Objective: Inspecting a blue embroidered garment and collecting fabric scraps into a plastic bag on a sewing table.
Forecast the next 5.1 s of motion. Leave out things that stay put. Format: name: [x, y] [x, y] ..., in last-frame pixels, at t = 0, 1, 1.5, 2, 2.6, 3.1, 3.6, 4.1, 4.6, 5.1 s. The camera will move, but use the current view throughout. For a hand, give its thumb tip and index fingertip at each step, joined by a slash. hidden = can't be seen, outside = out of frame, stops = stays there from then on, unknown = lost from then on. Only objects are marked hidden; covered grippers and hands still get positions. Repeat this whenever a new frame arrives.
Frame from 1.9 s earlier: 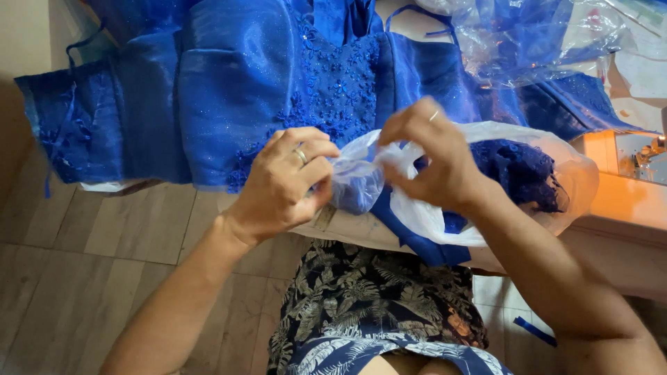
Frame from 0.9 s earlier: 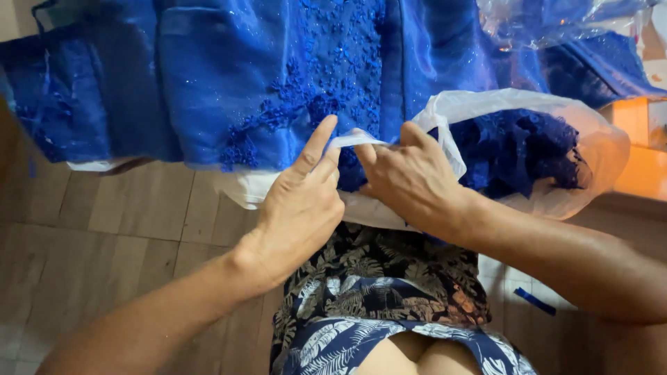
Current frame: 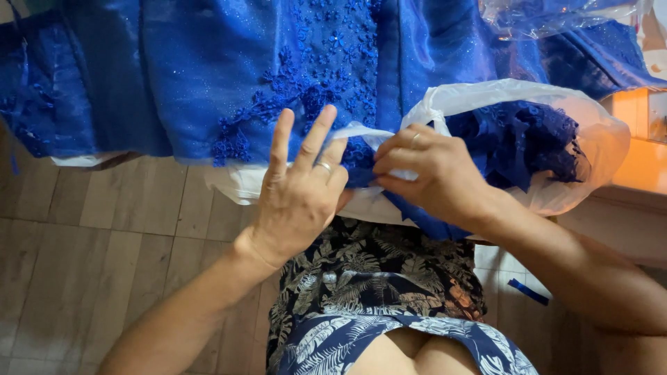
long blue lace strip: [384, 167] hidden hidden hidden [452, 139] [569, 73] [489, 33] [478, 44] [514, 51] [482, 129]
blue scrollwork lace applique: hidden hidden hidden hidden hidden hidden hidden [331, 143] [343, 196] [266, 137]
left hand: [338, 165]/[337, 176] [357, 190]/[336, 131] [356, 194]/[338, 132] [357, 191]/[338, 129] [358, 186]/[331, 136] [333, 167]/[330, 170] [342, 154]/[340, 153] [317, 147]/[325, 138] [324, 186]/[335, 181] [241, 132]/[247, 118]

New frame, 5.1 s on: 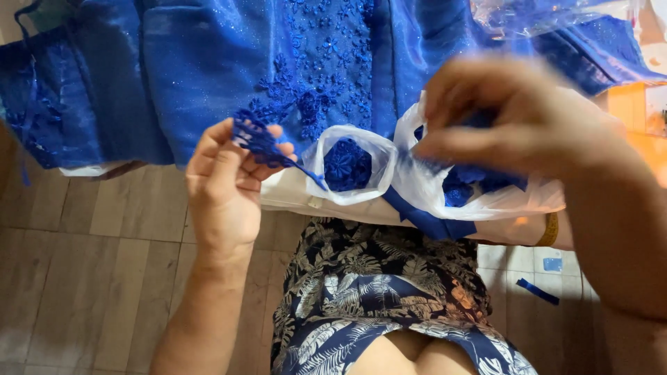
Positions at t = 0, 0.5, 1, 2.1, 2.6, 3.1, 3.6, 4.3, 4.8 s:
small translucent plastic bag of blue lace: [350, 165] [335, 156] [336, 159] [355, 164] [351, 163] [399, 58] [384, 82] stops
large white plastic bag of fabric scraps: [490, 172] [490, 172] [490, 172] [490, 172] [490, 172] [490, 172] [490, 172] [529, 140] [543, 134]
long blue lace strip: [474, 130] [433, 162] [428, 150] [482, 156] [476, 161] [445, 204] [444, 210] [469, 189] [463, 147]
blue scrollwork lace applique: [266, 144] [250, 137] [257, 143] [301, 183] hidden hidden hidden [277, 203] hidden
blue scrollwork lace applique: hidden hidden hidden [397, 144] [404, 169] [411, 193] [417, 216] [372, 188] [372, 186]
left hand: [241, 140]/[247, 126] [218, 134]/[231, 122] [216, 133]/[243, 115] [286, 163]/[278, 205] [348, 179]/[316, 208] [363, 34]/[349, 91] [316, 150]/[309, 142] [254, 161]/[263, 163] [351, 216]/[340, 204]
right hand: [425, 145]/[431, 127] [356, 152]/[348, 139] [338, 155]/[356, 160] [424, 132]/[419, 127] [443, 177]/[420, 189] [432, 174]/[408, 162] [427, 218]/[413, 217] [406, 169]/[405, 152] [461, 156]/[465, 137]

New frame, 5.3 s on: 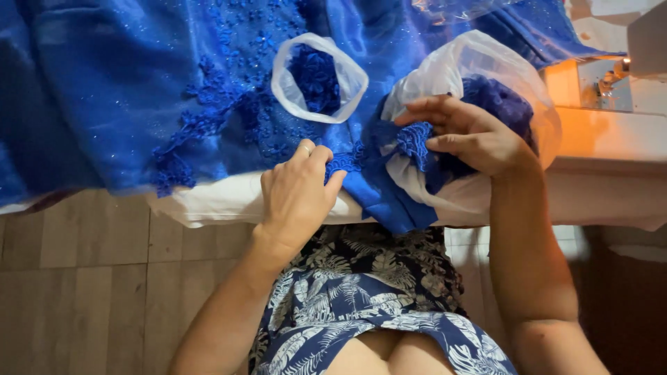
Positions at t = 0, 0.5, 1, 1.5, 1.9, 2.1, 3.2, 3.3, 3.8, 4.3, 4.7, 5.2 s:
long blue lace strip: [415, 142] [410, 158] [396, 161] [295, 237] [251, 188] [254, 173] [311, 164] [337, 157] [404, 175] [431, 146] [487, 119] [487, 119]
blue scrollwork lace applique: hidden hidden hidden [169, 288] [107, 261] [79, 264] [122, 242] [158, 239] [275, 231] [290, 241] [274, 229] [293, 209]
left hand: [340, 176]/[327, 163] [385, 186]/[376, 150] [390, 192]/[386, 183] [152, 268]/[170, 244] outside/[7, 217] outside [99, 193]/[74, 183] [151, 189]/[141, 184] [315, 218]/[316, 208] [307, 201]/[303, 179] [234, 171]/[271, 173] [267, 213]/[267, 187]
right hand: [429, 143]/[408, 101] [428, 167]/[409, 109] [414, 169]/[402, 122] [428, 190]/[417, 165] [436, 136]/[432, 126] [464, 123]/[466, 110] [565, 114]/[559, 95] [605, 115]/[594, 86] [457, 138]/[484, 103] [443, 154]/[438, 134] [372, 202]/[361, 148] [337, 214]/[333, 201]

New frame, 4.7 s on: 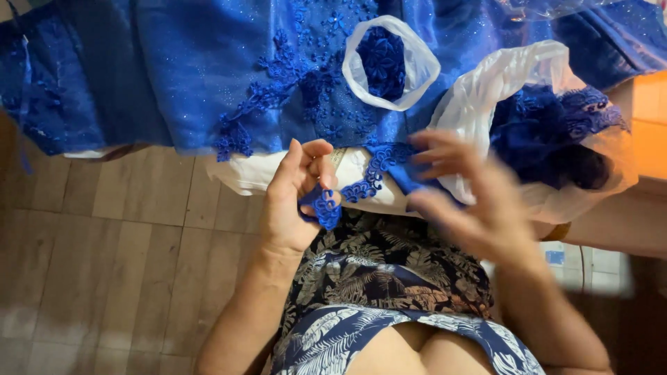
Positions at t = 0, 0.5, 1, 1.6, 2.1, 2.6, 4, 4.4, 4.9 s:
blue scrollwork lace applique: [325, 206] [342, 190] [347, 177] [311, 177] [213, 180] [87, 150] [78, 145] [68, 145] [45, 148]
left hand: [296, 144]/[330, 152] [317, 190]/[320, 166] [301, 177]/[296, 146] [249, 175]/[245, 163] [167, 202]/[164, 177] [84, 160]/[87, 159] [23, 153]/[27, 165] [12, 154]/[13, 165] [29, 149]/[12, 154]
right hand: [428, 192]/[427, 137] [384, 202]/[381, 189] [405, 179]/[403, 159] [386, 182]/[386, 175] [267, 187]/[264, 177] [87, 147]/[89, 139] [123, 128]/[125, 115] [114, 130]/[113, 123] [52, 137]/[34, 142]

